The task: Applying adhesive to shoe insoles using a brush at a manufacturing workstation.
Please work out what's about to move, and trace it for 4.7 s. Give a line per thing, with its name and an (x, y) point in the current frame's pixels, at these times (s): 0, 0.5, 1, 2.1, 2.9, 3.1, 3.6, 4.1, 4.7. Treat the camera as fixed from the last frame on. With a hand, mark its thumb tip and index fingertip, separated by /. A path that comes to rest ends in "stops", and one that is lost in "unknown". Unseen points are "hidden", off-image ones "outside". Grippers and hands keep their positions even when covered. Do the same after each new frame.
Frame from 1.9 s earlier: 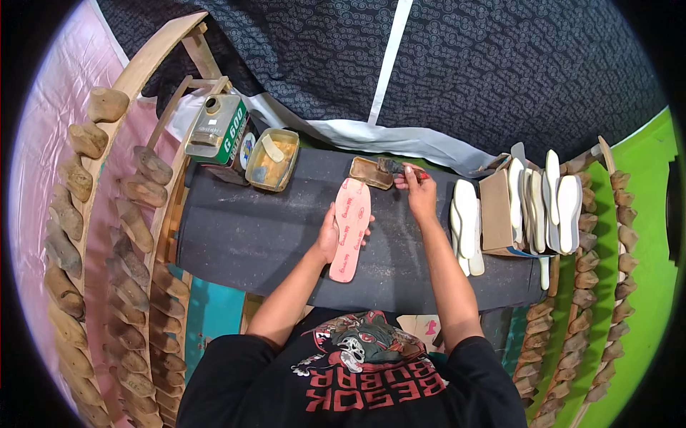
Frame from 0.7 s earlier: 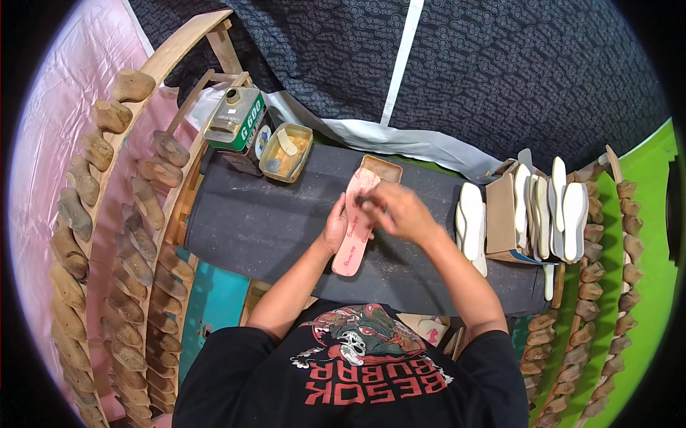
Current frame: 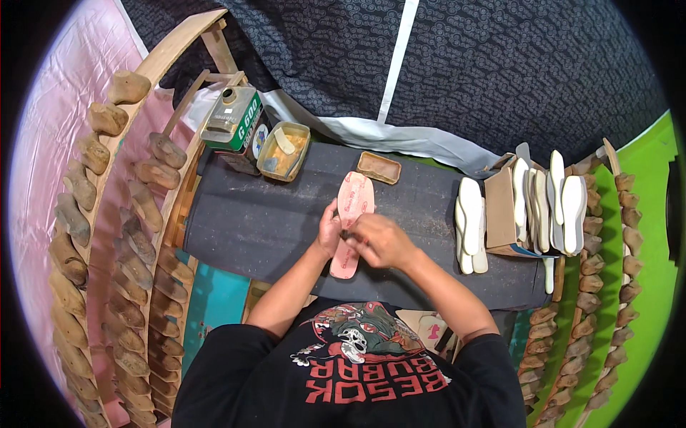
pink printed insole with grey back: (352, 219) (350, 228) (342, 232) (357, 220) (362, 223) (361, 223) (358, 222) (356, 229) (360, 230)
red-handled glue brush: (352, 234) (347, 242) (396, 153) (378, 207) (385, 207) (382, 191) (378, 178) (377, 177) (378, 170)
left hand: (333, 201)/(358, 199) (336, 208)/(364, 210) (323, 207)/(357, 207) (338, 193)/(372, 195) (346, 196)/(380, 201) (343, 195)/(376, 197) (339, 195)/(371, 194) (340, 200)/(372, 205) (345, 204)/(377, 213)
right hand: (358, 248)/(354, 237) (354, 255)/(352, 244) (397, 149)/(400, 152) (379, 210)/(382, 204) (385, 211)/(386, 206) (384, 195)/(386, 191) (380, 181)/(383, 175) (376, 175)/(380, 172) (375, 169)/(381, 165)

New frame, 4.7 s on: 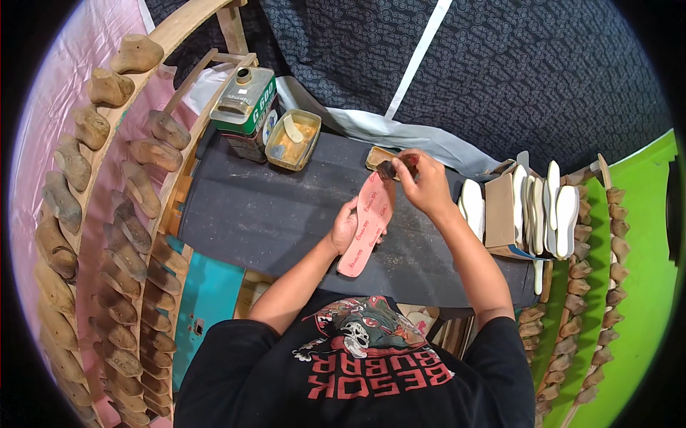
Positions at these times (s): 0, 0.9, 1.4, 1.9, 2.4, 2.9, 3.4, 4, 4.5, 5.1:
pink printed insole with grey back: (368, 225) (360, 215) (356, 214) (361, 215) (360, 214) (353, 219) (347, 208) (355, 201) (356, 192) (356, 190)
red-handled glue brush: (397, 166) (358, 225) (357, 227) (368, 218) (363, 223) (417, 150) (411, 164) (394, 162) (379, 190) (373, 205)
left hand: (355, 198)/(386, 208) (348, 194)/(376, 200) (340, 188)/(369, 187) (347, 191)/(377, 195) (348, 192)/(377, 199) (336, 194)/(367, 198) (332, 188)/(359, 189) (341, 182)/(366, 180) (338, 174)/(367, 171) (338, 172)/(369, 171)
right hand: (395, 165)/(399, 162) (364, 232)/(362, 223) (363, 240)/(360, 230) (370, 222)/(372, 214) (368, 233)/(367, 225) (419, 147)/(420, 147) (411, 160)/(413, 158) (400, 159)/(400, 155) (381, 190)/(383, 184) (372, 207)/(374, 200)

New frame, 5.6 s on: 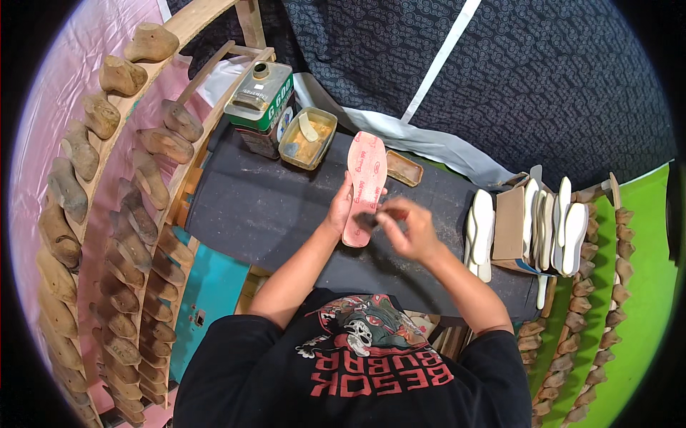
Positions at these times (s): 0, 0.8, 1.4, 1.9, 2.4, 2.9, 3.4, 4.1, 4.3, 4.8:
pink printed insole with grey back: (364, 190) (361, 191) (362, 183) (364, 183) (363, 184) (365, 187) (365, 186) (383, 197) (391, 200) (397, 207)
red-handled glue brush: (378, 218) (421, 172) (394, 190) (375, 218) (374, 220) (378, 223) (381, 227) (417, 179) (426, 173) (420, 156)
left hand: (345, 172)/(377, 175) (345, 178)/(372, 178) (349, 167)/(377, 163) (348, 168)/(382, 171) (348, 170)/(381, 170) (350, 174)/(382, 176) (347, 174)/(375, 175) (370, 184)/(392, 188) (376, 188)/(399, 192) (381, 193)/(406, 203)
right hand: (380, 218)/(383, 210) (420, 169)/(422, 167) (402, 188)/(402, 182) (373, 219)/(377, 212) (372, 218)/(377, 214) (379, 221)/(382, 216) (381, 225)/(384, 220) (418, 179)/(422, 175) (428, 173)/(432, 171) (420, 158)/(424, 154)

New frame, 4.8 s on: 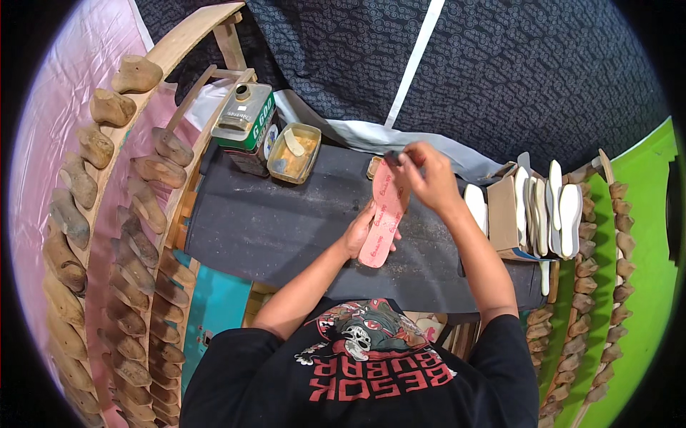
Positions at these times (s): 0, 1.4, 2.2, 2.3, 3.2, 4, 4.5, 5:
pink printed insole with grey back: (387, 211) (371, 198) (348, 210) (343, 210) (395, 272) (345, 359) (303, 412) (302, 407)
red-handled glue brush: (402, 158) (372, 226) (413, 172) (415, 173) (414, 181) stops
left hand: (369, 199)/(396, 206) (355, 189)/(385, 190) (334, 202)/(361, 198) (330, 204)/(357, 199) (388, 259)/(400, 274) (322, 365)/(333, 356) (300, 415)/(304, 406) (309, 414)/(300, 409)
right hand: (403, 160)/(407, 155) (378, 224)/(379, 216) (425, 162)/(422, 168) (424, 166)/(420, 171) (430, 219)/(401, 237) (349, 317)/(347, 325) (309, 399)/(310, 392) (306, 394)/(303, 385)

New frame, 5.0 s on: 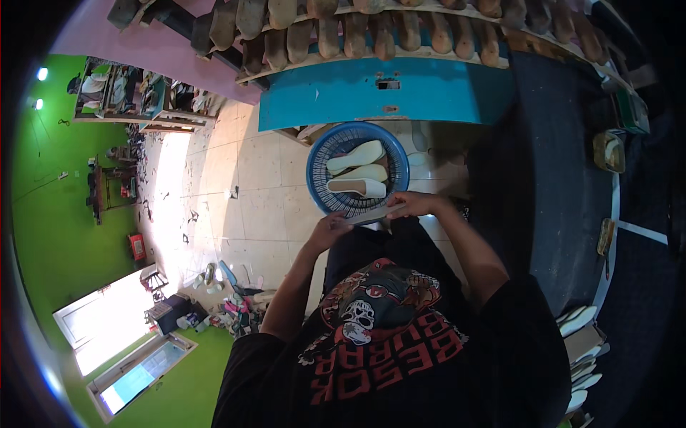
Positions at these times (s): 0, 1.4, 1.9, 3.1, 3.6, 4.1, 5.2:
pink printed insole with grey back: (367, 216) (358, 184) (360, 187) (364, 190) (364, 190) (364, 190) hidden
left hand: (351, 226)/(347, 212) (347, 205)/(344, 189) (355, 212)/(352, 192) (370, 212)/(375, 206) (327, 201)/(330, 197) (374, 214)/(375, 210) (559, 290)/(561, 292)
right hand: (388, 217)/(389, 207) (381, 207)/(380, 193) (379, 211)/(380, 202) (439, 211)/(440, 212) (409, 265)/(407, 265) (434, 277)/(433, 274) (554, 334)/(555, 331)

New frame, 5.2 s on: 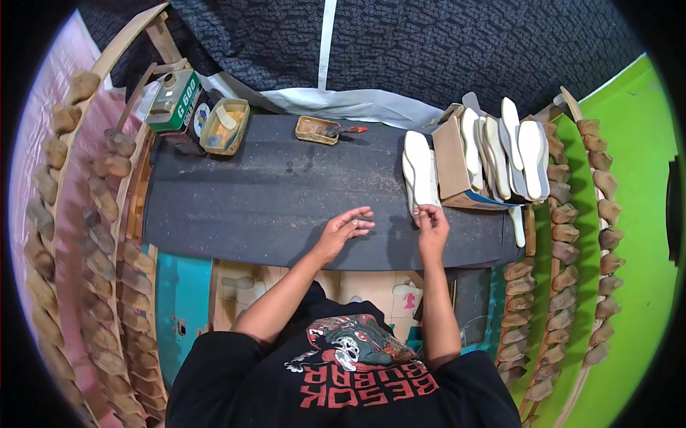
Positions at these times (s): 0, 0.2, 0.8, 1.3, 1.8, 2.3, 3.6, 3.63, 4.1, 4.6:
red-handled glue brush: (345, 131) (345, 131) (345, 131) (345, 131) (345, 131) (345, 131) (345, 131) (345, 131) (334, 120) (338, 117)
tan insole with white back: (420, 169) (420, 169) (417, 163) (415, 160) (407, 165) (406, 171) (326, 191) (326, 192) (305, 189) (307, 183)
left hand: (358, 221)/(366, 209) (371, 208)/(381, 199) (408, 180)/(399, 165) (404, 175)/(391, 162) (400, 159)/(403, 150) (401, 166)/(399, 154) (307, 179)/(335, 182) (305, 178)/(333, 181) (290, 173)/(317, 178) (296, 166)/(321, 175)
right hand: (420, 212)/(417, 209) (409, 202)/(410, 196) (409, 185)/(424, 169) (406, 185)/(417, 168) (411, 182)/(409, 168) (424, 164)/(428, 152) (352, 140)/(358, 139) (351, 138)/(358, 138) (339, 118)/(337, 117) (342, 120)/(342, 117)

